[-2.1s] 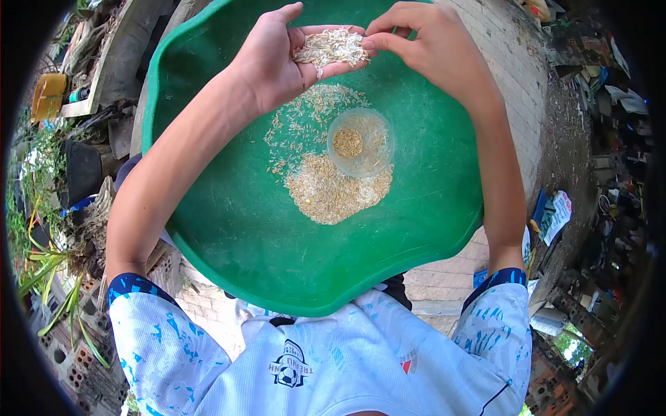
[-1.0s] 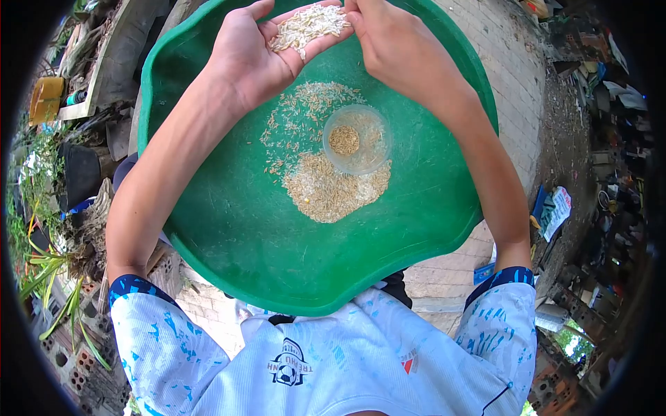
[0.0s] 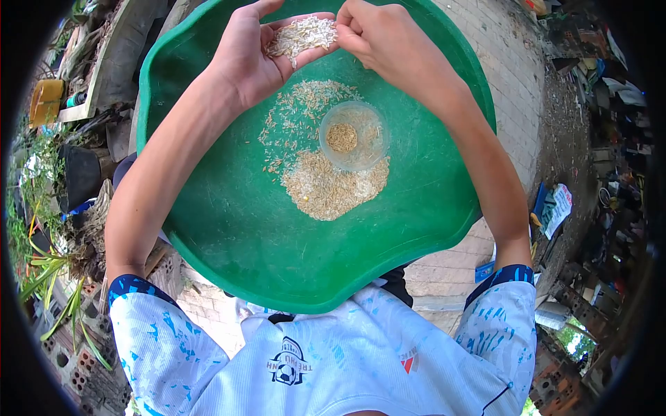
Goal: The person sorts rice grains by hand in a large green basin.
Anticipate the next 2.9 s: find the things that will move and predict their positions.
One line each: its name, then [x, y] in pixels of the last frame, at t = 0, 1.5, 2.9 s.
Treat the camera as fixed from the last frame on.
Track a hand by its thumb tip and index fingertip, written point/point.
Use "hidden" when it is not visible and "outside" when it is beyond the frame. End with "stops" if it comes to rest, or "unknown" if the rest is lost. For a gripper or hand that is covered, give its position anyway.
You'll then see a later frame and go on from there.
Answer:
handful of rice grains: [303, 36] [311, 57] [298, 87]
left hand: [283, 3]/[310, 24] [303, 16]/[341, 38] [279, 64]/[331, 62]
right hand: [337, 32]/[354, 27] [328, 53]/[322, 41] [361, 138]/[358, 136]

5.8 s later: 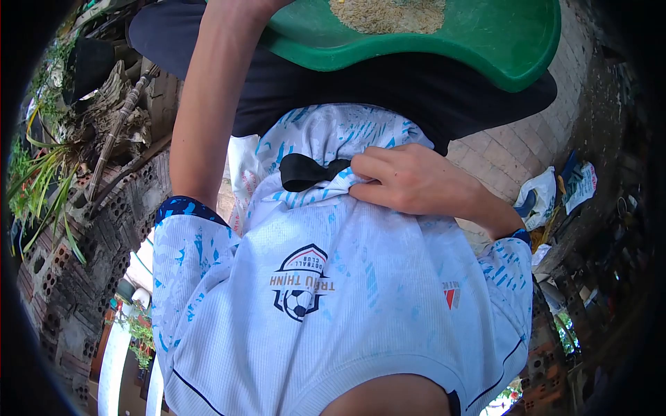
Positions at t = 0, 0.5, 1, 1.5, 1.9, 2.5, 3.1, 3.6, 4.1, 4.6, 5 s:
right hand: [368, 198]/[362, 187] [382, 189]/[387, 172] [403, 105]/[415, 94] [366, 145]/[364, 129] [378, 146]/[385, 135] [383, 204]/[375, 196] [400, 181]/[406, 167] [433, 152]/[434, 142] [380, 122]/[366, 105] [370, 64]/[367, 50] [384, 55]/[381, 46]

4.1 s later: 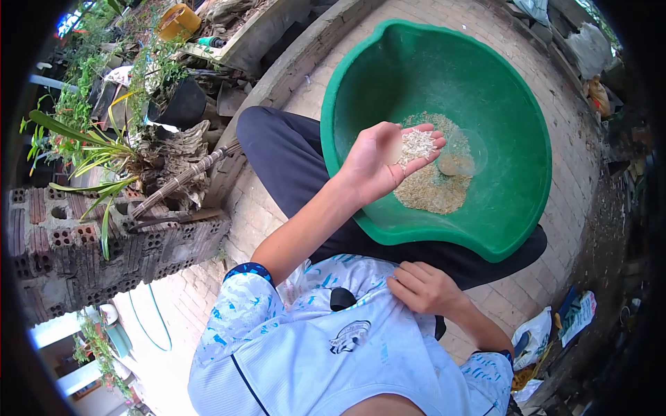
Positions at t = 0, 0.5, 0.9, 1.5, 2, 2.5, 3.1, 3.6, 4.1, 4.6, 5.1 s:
handful of rice grains: [415, 146] [415, 149] [420, 156] [420, 162] [420, 158] [420, 157] [416, 155] [425, 100] [429, 66] [419, 81] [414, 63]
left hand: [398, 128]/[429, 129] [398, 129]/[429, 131] [407, 132]/[435, 137] [413, 138]/[441, 142] [410, 137]/[439, 138] [409, 139]/[439, 139] [407, 135]/[435, 137] [418, 86]/[444, 87] [423, 50]/[444, 55] [417, 66]/[435, 68] [413, 48]/[429, 50]
right hand: [405, 280]/[400, 269] [406, 232]/[406, 221] [417, 229]/[417, 221] [423, 219]/[424, 213] [418, 223]/[414, 218] [410, 236]/[406, 229] [418, 222]/[417, 212] [487, 214]/[481, 192] [456, 76]/[456, 71] [473, 77]/[472, 75] [479, 136]/[481, 135]

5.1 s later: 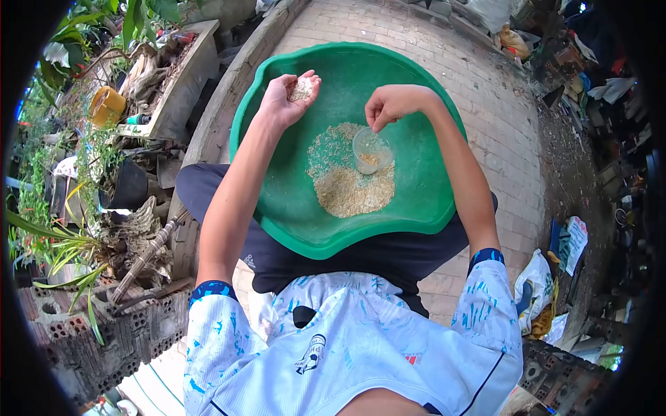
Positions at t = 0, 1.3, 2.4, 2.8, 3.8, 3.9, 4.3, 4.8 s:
handful of rice grains: [301, 89] hidden hidden hidden hidden hidden hidden [348, 85]
clear plastic cup: [373, 149] [360, 157] [379, 143] [363, 149] [367, 151] [369, 137] [364, 154] [364, 151]
left hand: [295, 77]/[311, 72] [329, 84]/[320, 93] [351, 118]/[345, 120] [352, 123]/[345, 121] [339, 103]/[324, 104] [339, 96]/[324, 99] [349, 87]/[337, 95] [345, 66]/[360, 79]
right hand: [376, 130]/[378, 128] [370, 143]/[353, 146] [393, 127]/[376, 132] [367, 137]/[349, 133] [371, 138]/[353, 152] [374, 124]/[353, 135] [363, 148]/[351, 143] [366, 75]/[363, 73]

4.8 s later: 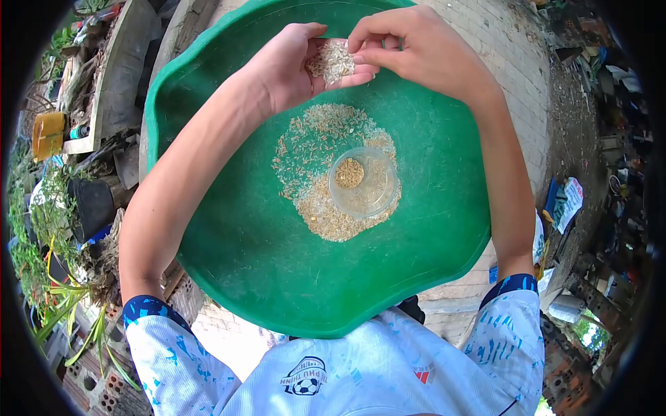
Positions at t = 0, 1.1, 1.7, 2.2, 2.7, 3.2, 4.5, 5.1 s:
handful of rice grains: [331, 61] [348, 80] [330, 61] [339, 69] [346, 75] [342, 76] [340, 73] [349, 82]
left hand: [324, 27]/[354, 47] [350, 44]/[378, 54] [331, 31]/[366, 44] [314, 22]/[367, 48] [318, 22]/[372, 54] [321, 27]/[372, 57] [317, 26]/[367, 57] [331, 31]/[374, 63]
right hand: [369, 56]/[362, 48] [362, 56]/[355, 50] [361, 77]/[352, 71] [360, 62]/[352, 53] [362, 50]/[359, 49] [369, 69]/[368, 62] [367, 66]/[364, 61] [373, 64]/[375, 59]

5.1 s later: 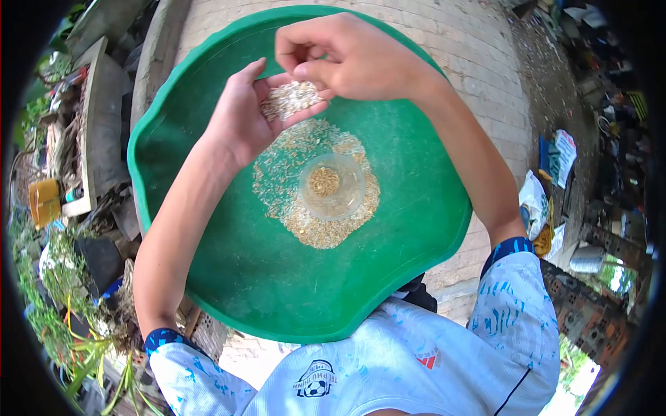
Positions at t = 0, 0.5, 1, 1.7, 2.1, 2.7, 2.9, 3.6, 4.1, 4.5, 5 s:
handful of rice grains: [291, 100] [284, 95] [281, 90] hidden hidden hidden hidden [252, 77] [256, 83] stops
left hand: [263, 59]/[309, 76] [252, 58]/[304, 71] [250, 57]/[302, 68] [360, 62]/[378, 97] [475, 101]/[475, 127] [459, 120]/[463, 138] [311, 66]/[332, 76] [225, 49]/[274, 57] [230, 51]/[278, 60] unknown
right hand: [301, 79]/[301, 74] [296, 83]/[279, 79] [309, 116]/[295, 123] [430, 173]/[421, 166] [427, 147]/[423, 140] [378, 122]/[378, 114] [266, 95]/[263, 87] [283, 56]/[276, 51] [284, 60]/[280, 57] [285, 45]/[276, 46] [286, 65]/[275, 66]

